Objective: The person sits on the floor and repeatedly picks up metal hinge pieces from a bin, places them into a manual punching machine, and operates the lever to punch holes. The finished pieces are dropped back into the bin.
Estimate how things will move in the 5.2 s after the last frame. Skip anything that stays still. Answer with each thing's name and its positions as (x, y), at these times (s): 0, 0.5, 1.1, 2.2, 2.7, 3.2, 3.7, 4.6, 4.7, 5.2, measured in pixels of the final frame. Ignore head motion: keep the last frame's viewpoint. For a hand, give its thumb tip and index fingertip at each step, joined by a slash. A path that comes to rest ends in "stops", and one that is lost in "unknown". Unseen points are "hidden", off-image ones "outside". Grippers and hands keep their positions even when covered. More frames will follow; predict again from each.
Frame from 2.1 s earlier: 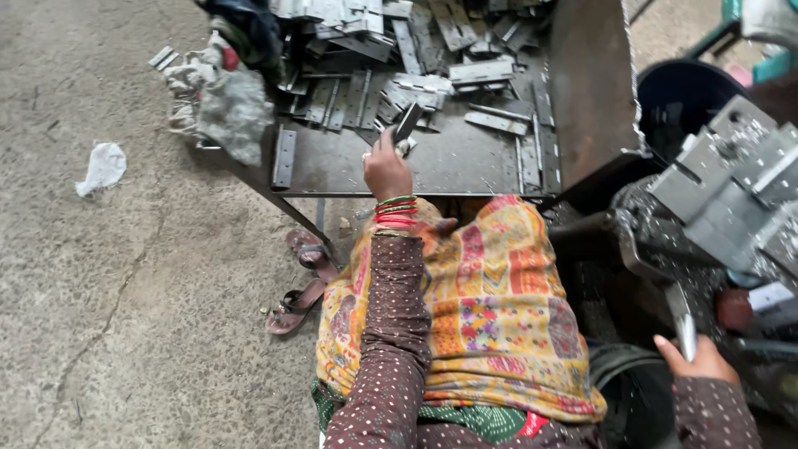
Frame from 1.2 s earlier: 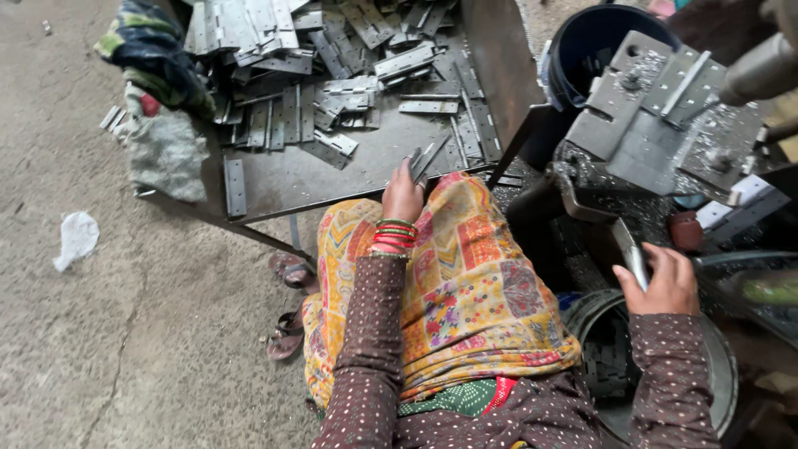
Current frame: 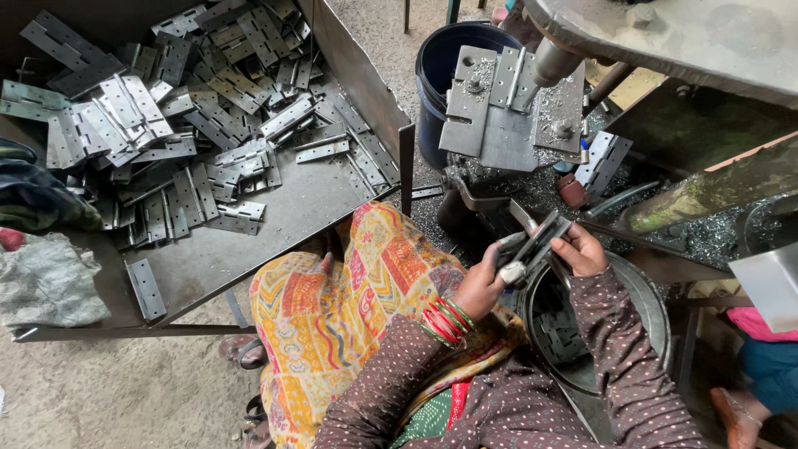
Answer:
steel butt hinge: (536, 247) (531, 242) (504, 152) (507, 127) (509, 120) (507, 115) (515, 98) (510, 113) (505, 145) (487, 145)
steel butt hinge: (515, 79) (515, 79) (515, 79) (515, 63) (518, 56) hidden hidden hidden hidden hidden
metal machine lever handle: (524, 220) (524, 220) (522, 231) (523, 231) (519, 233) (511, 246) (512, 246) (519, 233) stops
left hand: (514, 270)/(507, 239) (506, 259)/(506, 235) (491, 207)/(466, 180) (500, 164)/(497, 153) (501, 156)/(496, 149) (496, 158)/(492, 148) (503, 140)/(499, 135) (496, 164)/(495, 162) (497, 191)/(497, 177) (532, 157)/(529, 147)
right hand: (555, 238)/(547, 222) (561, 229)/(554, 219) (537, 242)/(541, 231) (514, 264)/(542, 249) (512, 265)/(539, 245) (501, 269)/(527, 248) (506, 270)/(528, 254) (525, 250)/(551, 231) (525, 246)/(552, 226) (529, 241)/(557, 224)

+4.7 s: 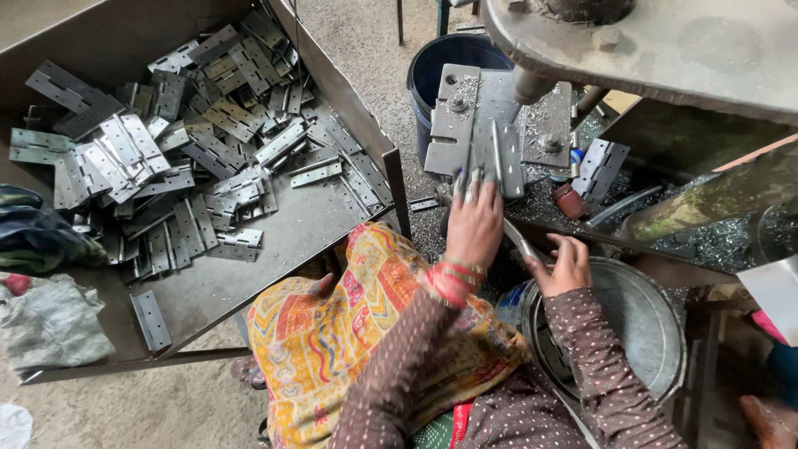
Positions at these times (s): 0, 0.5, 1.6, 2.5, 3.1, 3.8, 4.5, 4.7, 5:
steel butt hinge: (497, 158) (476, 161) (500, 145) (500, 127) (503, 113) (504, 95) (498, 88) stops
steel butt hinge: (194, 223) (194, 223) (194, 223) (194, 223) (194, 223) (194, 223) (194, 223) (194, 223) (209, 210)
metal machine lever handle: (520, 243) (521, 239) (517, 254) (528, 244) (526, 245) (528, 247) (570, 213) (589, 217) (600, 214)
left hand: (493, 204)/(492, 190) (524, 170)/(520, 161) (501, 176)/(491, 161) (498, 172)/(494, 168) (496, 162)/(495, 155) (497, 147)/(496, 146) (321, 184)/(304, 169) (258, 213)/(220, 207) (264, 215)/(235, 206)
right hand: (526, 258)/(554, 235) (531, 252)/(559, 233) (511, 276)/(532, 260) (518, 275)/(545, 256) (514, 276)/(541, 251) (519, 274)/(544, 257) (568, 242)/(592, 230) (574, 237)/(597, 224) (584, 237)/(606, 229)

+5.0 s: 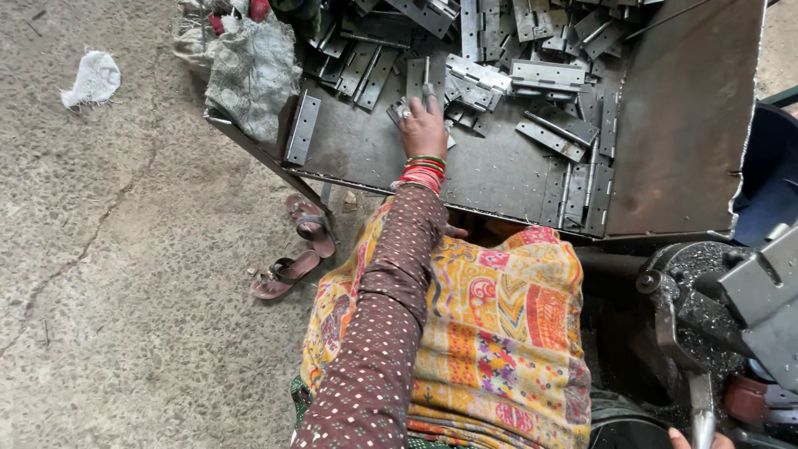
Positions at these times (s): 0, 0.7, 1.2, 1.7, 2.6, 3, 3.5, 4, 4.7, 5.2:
steel butt hinge: (425, 82) (541, 193) (790, 374) outside outside outside outside outside outside outside
metal machine lever handle: (702, 409) (651, 380) (617, 369) (620, 362) (598, 363) (624, 364) (624, 363) (605, 366) (620, 365) (601, 364)
left hand: (438, 116)/(425, 85) (486, 143)/(489, 135) (683, 371)/(714, 369) (686, 320)/(696, 302) (692, 318)/(703, 300) (703, 306)/(713, 287) (699, 300)/(702, 284) (694, 305)/(701, 289) (719, 290)/(718, 284) (729, 279)/(720, 274)
right hand: (663, 407)/(691, 423) (625, 399)/(653, 409) (593, 377)/(621, 390) (589, 382)/(625, 392) (575, 372)/(606, 379) (598, 380)/(625, 390) (597, 383)/(625, 394) (580, 374)/(617, 377) (588, 382)/(619, 395) (574, 379)/(602, 386)

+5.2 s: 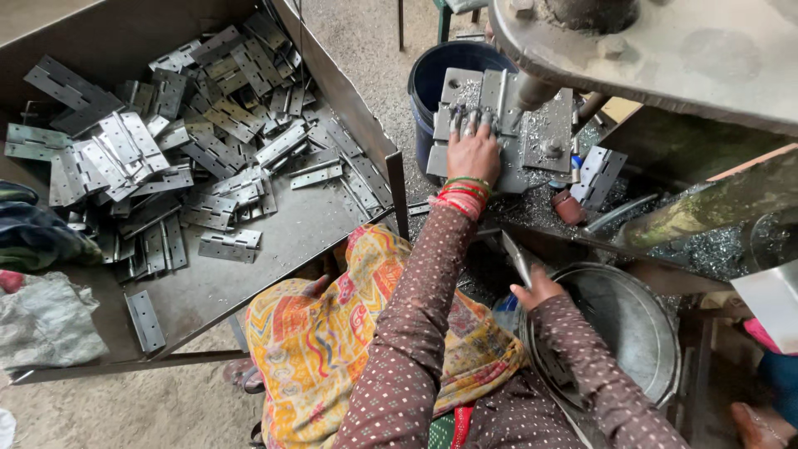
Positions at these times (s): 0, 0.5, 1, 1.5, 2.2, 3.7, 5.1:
steel butt hinge: (501, 104) (506, 192) (476, 154) (499, 157) (497, 156) (503, 104) hidden
metal machine lever handle: (516, 258) (519, 246) (518, 243) (524, 247) (522, 249) (522, 256) (576, 229)
left hand: (491, 145)/(489, 146) (496, 214)/(494, 203) (497, 167)/(492, 144) (495, 183)/(488, 167) (493, 183)/(486, 171) (495, 150)/(494, 146) (342, 234)/(337, 221)
right hand: (511, 285)/(534, 271) (532, 258)/(554, 237) (530, 260)/(551, 241) (531, 263)/(548, 243) (511, 279)/(536, 260) (515, 282)/(543, 262) (572, 262)/(592, 258)

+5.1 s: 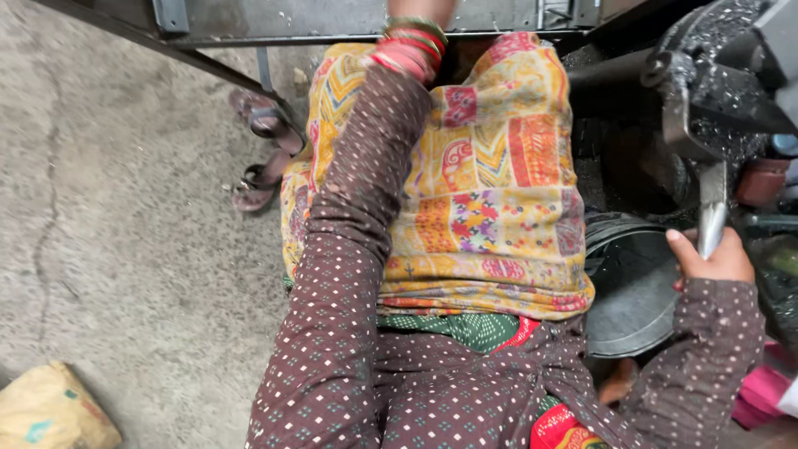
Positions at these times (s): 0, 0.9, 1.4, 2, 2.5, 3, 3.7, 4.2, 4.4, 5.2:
metal machine lever handle: (712, 210) (759, 243) (748, 230) (700, 202) (645, 197) (648, 188) (644, 185) (632, 190) (627, 190) (606, 190)
left hand: (450, 21)/outside (379, 37)/(375, 19) (360, 20)/outside outside (751, 157)/(775, 145) (726, 109)/(743, 79) (740, 93)/(746, 72) (739, 90)/(745, 69) (772, 69)/(777, 48) (787, 36)/(783, 26)
right hand: (671, 236)/(691, 244) (712, 273)/(725, 277) (705, 258)/(716, 262) (665, 229)/(687, 235) (613, 213)/(648, 216) (617, 212)/(657, 213) (607, 212)/(639, 216) (597, 210)/(632, 214) (594, 207)/(628, 213) (578, 205)/(604, 209)

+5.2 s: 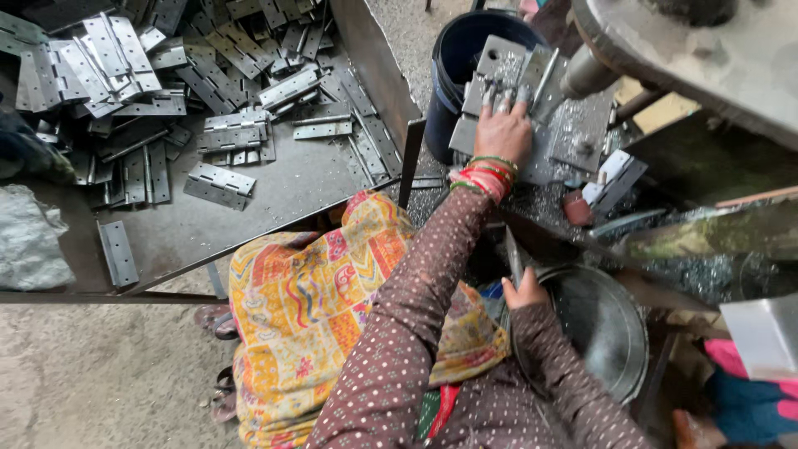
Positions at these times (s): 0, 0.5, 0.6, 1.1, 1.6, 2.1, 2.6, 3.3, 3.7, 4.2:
steel butt hinge: (540, 82) (523, 186) (530, 191) (499, 135) (527, 139) (526, 139) (529, 120) (537, 101) (541, 83) (549, 75)
metal machine lever handle: (514, 254) (530, 246) (529, 245) (524, 239) (528, 243) (515, 252) (514, 253) (514, 252) (517, 251) (547, 238)
left hand: (523, 125)/(520, 121) (513, 214)/(518, 192) (518, 210)/(523, 194) (517, 158)/(510, 139) (526, 177)/(518, 157) (512, 174)/(511, 158) (515, 158)/(510, 150) (520, 152)/(518, 142) (522, 133)/(519, 131) (434, 141)/(435, 118)
right hand: (500, 275)/(524, 269) (519, 264)/(544, 253) (519, 263)/(543, 256) (515, 265)/(541, 257) (518, 265)/(545, 253) (500, 276)/(526, 264) (501, 272)/(523, 261) (503, 273)/(528, 260) (506, 270)/(532, 263) (531, 257)/(551, 251)

